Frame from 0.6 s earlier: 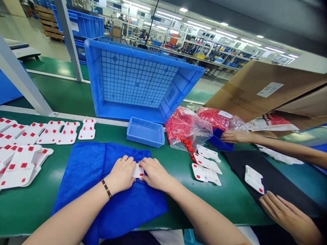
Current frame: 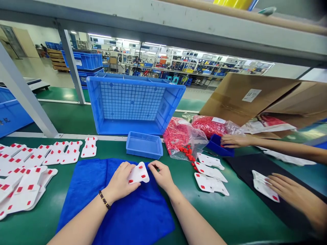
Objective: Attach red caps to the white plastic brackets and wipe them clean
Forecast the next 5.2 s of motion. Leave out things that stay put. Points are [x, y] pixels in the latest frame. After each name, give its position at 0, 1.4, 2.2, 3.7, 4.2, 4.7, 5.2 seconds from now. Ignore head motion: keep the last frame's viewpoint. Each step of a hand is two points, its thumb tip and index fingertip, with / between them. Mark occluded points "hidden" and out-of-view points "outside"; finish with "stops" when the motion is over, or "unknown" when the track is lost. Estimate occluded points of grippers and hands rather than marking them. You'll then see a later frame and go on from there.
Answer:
white plastic bracket with red caps: [138, 174] [111, 167] outside hidden hidden hidden hidden
white plastic bracket with red caps: [211, 171] [211, 171] [211, 171] [211, 171] [205, 165] [204, 161] [157, 162]
left hand: [138, 183]/[138, 168] [116, 170]/[113, 161] [1, 184]/outside [134, 163]/[132, 167] [135, 165]/[134, 164] [135, 166]/[135, 166] [138, 166]/[138, 164]
right hand: [151, 165]/[149, 168] [145, 176]/[145, 176] [143, 179]/[143, 179] [189, 162]/[188, 160] [220, 164]/[214, 160] [214, 165]/[207, 162] [168, 155]/[167, 156]

